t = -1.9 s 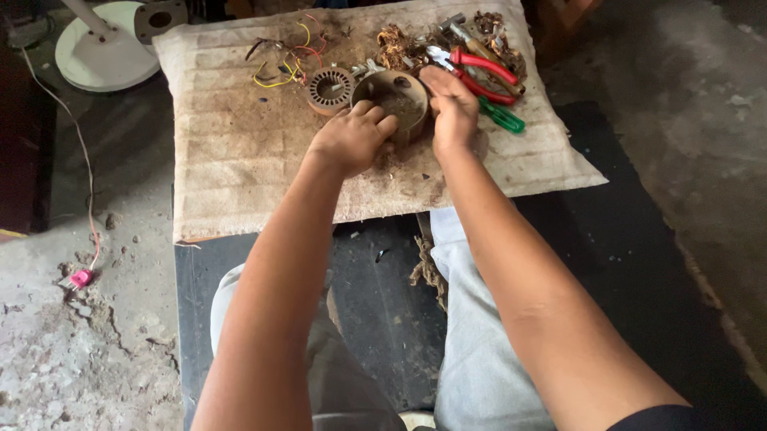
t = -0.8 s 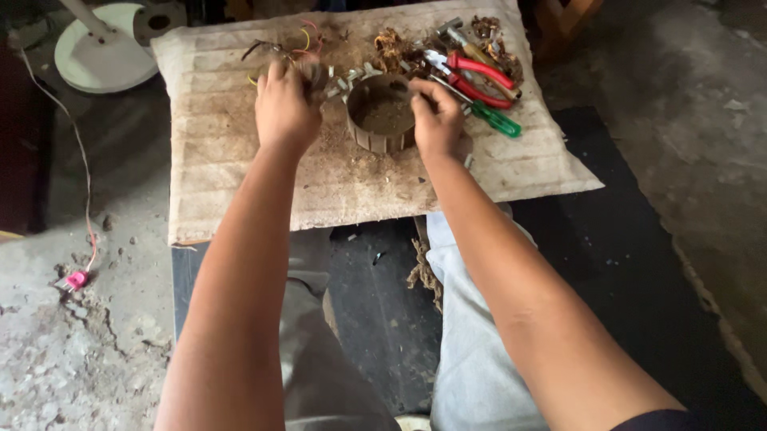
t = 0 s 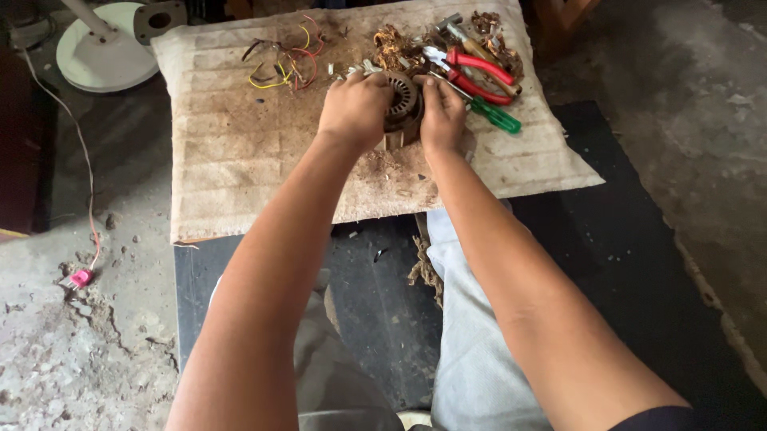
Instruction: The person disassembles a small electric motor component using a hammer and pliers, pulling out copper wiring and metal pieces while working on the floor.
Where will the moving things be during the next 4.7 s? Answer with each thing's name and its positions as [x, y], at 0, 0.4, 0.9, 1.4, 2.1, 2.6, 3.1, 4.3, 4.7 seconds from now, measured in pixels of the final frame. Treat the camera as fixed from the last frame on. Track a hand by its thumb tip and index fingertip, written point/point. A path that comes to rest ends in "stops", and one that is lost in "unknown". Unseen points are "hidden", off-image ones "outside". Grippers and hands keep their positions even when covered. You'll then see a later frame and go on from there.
slotted metal stator ring: [394, 96] [393, 101] [390, 99] [389, 103] [389, 101] [391, 104] [384, 102] [383, 108] [386, 109]
left hand: [377, 112]/[387, 104] [374, 120]/[391, 106] [407, 113]/[397, 114] [407, 123]/[394, 115] [404, 129]/[393, 117] [405, 128]/[394, 119] [395, 128]/[390, 118] [394, 132]/[389, 127] [353, 92]/[350, 70]
right hand: [431, 80]/[417, 78] [429, 81]/[415, 79] [427, 80]/[414, 79] [429, 79]/[414, 79] [429, 78]/[415, 79] [429, 79]/[416, 77] [409, 90]/[413, 78] [407, 93]/[400, 85] [410, 88]/[408, 76]

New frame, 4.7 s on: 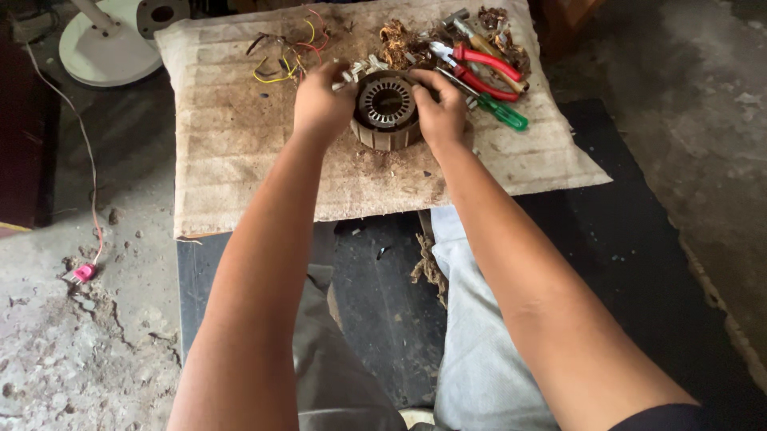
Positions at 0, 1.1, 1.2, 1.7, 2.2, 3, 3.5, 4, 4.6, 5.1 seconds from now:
slotted metal stator ring: [387, 102] [387, 102] [387, 102] [373, 115] [375, 106] [373, 105] [372, 105] [369, 106] [358, 103] [358, 103]
round metal motor housing: [387, 111] [391, 108] [390, 106] [378, 113] [380, 112] [382, 115] [382, 113] [381, 114] [381, 107] [371, 104]
left hand: [356, 89]/[353, 67] [413, 141]/[373, 70] [399, 153]/[353, 66] [394, 156]/[337, 82] [393, 156]/[340, 89] [395, 157]/[339, 88] [394, 157]/[341, 89] [393, 156]/[340, 88] [385, 149]/[333, 80] [398, 139]/[319, 81]
right hand: [413, 86]/[411, 73] [411, 90]/[409, 86] [405, 99]/[403, 89] [369, 107]/[376, 101] [372, 126]/[380, 111] [373, 130]/[381, 110] [378, 132]/[381, 114] [377, 129]/[381, 109] [463, 57]/[465, 38] [483, 76]/[492, 55]

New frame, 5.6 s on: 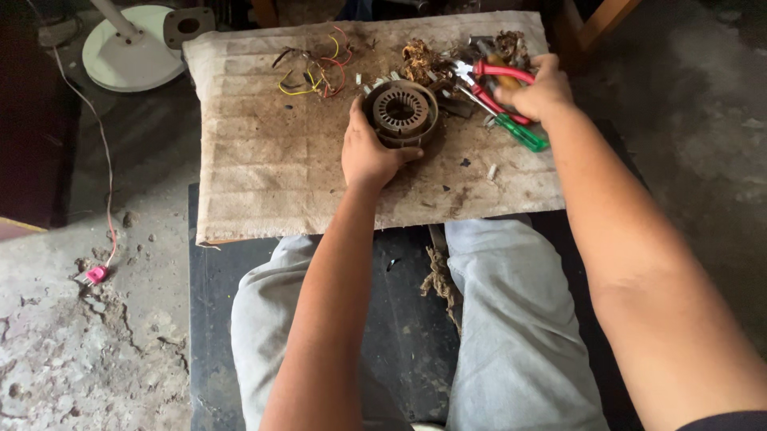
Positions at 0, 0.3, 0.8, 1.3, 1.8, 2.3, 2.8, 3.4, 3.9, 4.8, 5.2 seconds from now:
small wooden-handled hammer: [503, 72] [513, 62] [545, 52] [497, 85] [463, 130] [482, 95] [472, 108] [486, 80] [485, 98] stops
red-handled pliers: [488, 80] [486, 78] [485, 60] [495, 70] stops
left hand: [419, 154]/[356, 96] [416, 156]/[361, 96] [414, 156]/[356, 97] [414, 156]/[357, 98] [416, 157]/[357, 99] [416, 157]/[359, 99] [415, 158]/[358, 99] [411, 150]/[381, 101] [413, 162]/[361, 96] stops
right hand: [503, 91]/[540, 64] [520, 76]/[539, 59] [559, 49]/[551, 56] [510, 105]/[509, 114] [478, 142]/[486, 157] [488, 119]/[486, 138] [483, 131]/[485, 148] [486, 97]/[487, 113] [442, 103]/[436, 94] [383, 119]/[394, 119] [388, 118]/[394, 115]

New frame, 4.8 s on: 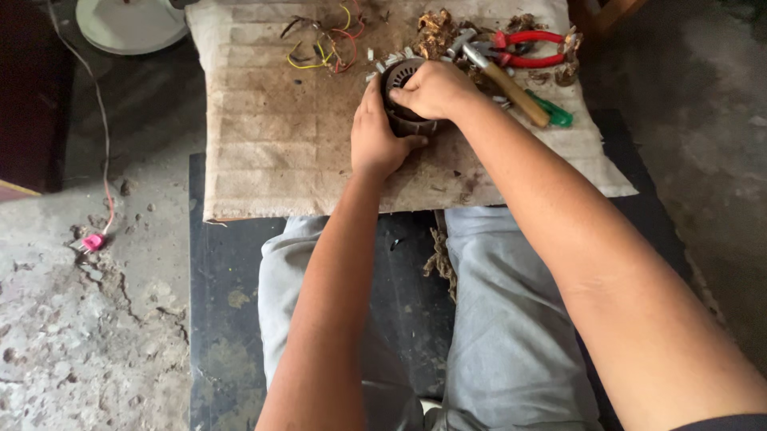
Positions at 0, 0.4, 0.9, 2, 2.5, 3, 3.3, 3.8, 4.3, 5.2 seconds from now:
slotted metal stator ring: [411, 87] [412, 87] [412, 86] [414, 91] [416, 91] [416, 91] [416, 91] [421, 89] [421, 86] [348, 88]
left hand: [423, 142]/[373, 75] [426, 143]/[373, 74] [424, 140]/[373, 73] [426, 144]/[374, 73] [427, 144]/[374, 74] [419, 141]/[374, 73] [395, 118]/[377, 59] [442, 103]/[425, 105] [442, 100]/[420, 96] [360, 108]/[347, 88]
right hand: [393, 97]/[404, 98] [399, 96]/[405, 93] [399, 95]/[402, 94] [401, 101]/[406, 93] [431, 71]/[422, 66] [453, 78]/[449, 65] [457, 91]/[449, 72] [458, 92]/[449, 70] [455, 85]/[448, 72] [454, 82]/[455, 61]

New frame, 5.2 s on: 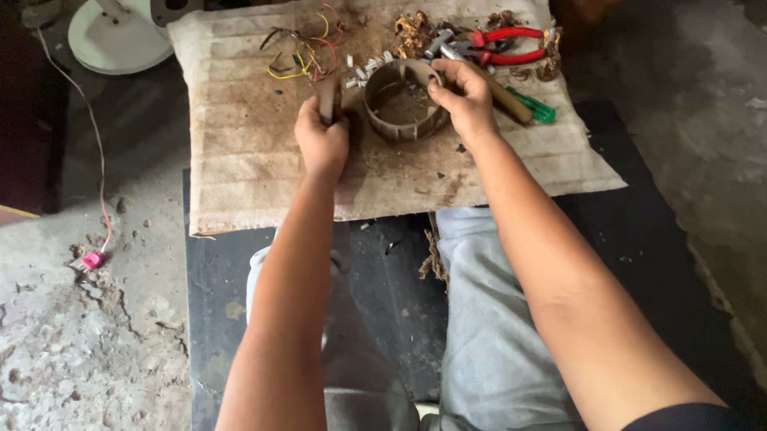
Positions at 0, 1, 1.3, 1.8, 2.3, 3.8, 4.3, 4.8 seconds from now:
slotted metal stator ring: [328, 99] [327, 101] [332, 104] [406, 82] [405, 95] [408, 100] [406, 104] [404, 106]
round metal motor housing: [404, 101] [402, 110] [400, 111] [406, 115] [408, 114] [407, 116] stops
left hand: [342, 118]/[327, 99] [315, 105]/[325, 108] [330, 99]/[340, 104] [410, 110]/[406, 100] [387, 116]/[401, 110] [374, 112]/[400, 108] [391, 104]/[399, 110] [393, 102]/[392, 108]
right hand: [433, 87]/[433, 66] [440, 85]/[437, 73] [438, 100]/[434, 86] [439, 98]/[437, 85] [440, 97]/[437, 88] stops

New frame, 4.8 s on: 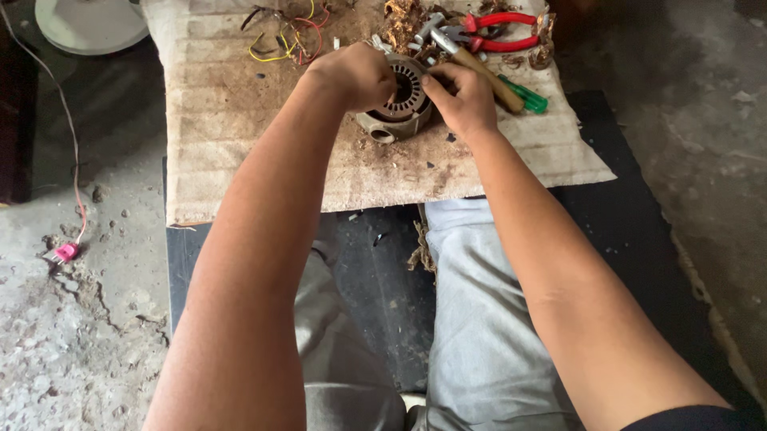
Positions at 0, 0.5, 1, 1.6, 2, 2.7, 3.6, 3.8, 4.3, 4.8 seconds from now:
small wooden-handled hammer: [472, 65] [472, 65] [472, 65] [472, 65] [472, 65] [483, 39] [452, 54] [446, 83] [474, 83] [477, 103]
left hand: [386, 87]/[385, 94] [388, 108]/[395, 98] [412, 131]/[388, 109] [405, 71]/[389, 73] [408, 97]/[404, 46] [406, 139]/[354, 65] stops
right hand: [420, 81]/[428, 76] [419, 82]/[426, 69] [423, 83]/[423, 65] [421, 81]/[424, 64] [427, 79]/[430, 65] [475, 41]/[484, 44] [456, 57]/[459, 74] [449, 81]/[460, 93] [474, 79]/[480, 81] [364, 98]/[391, 100]

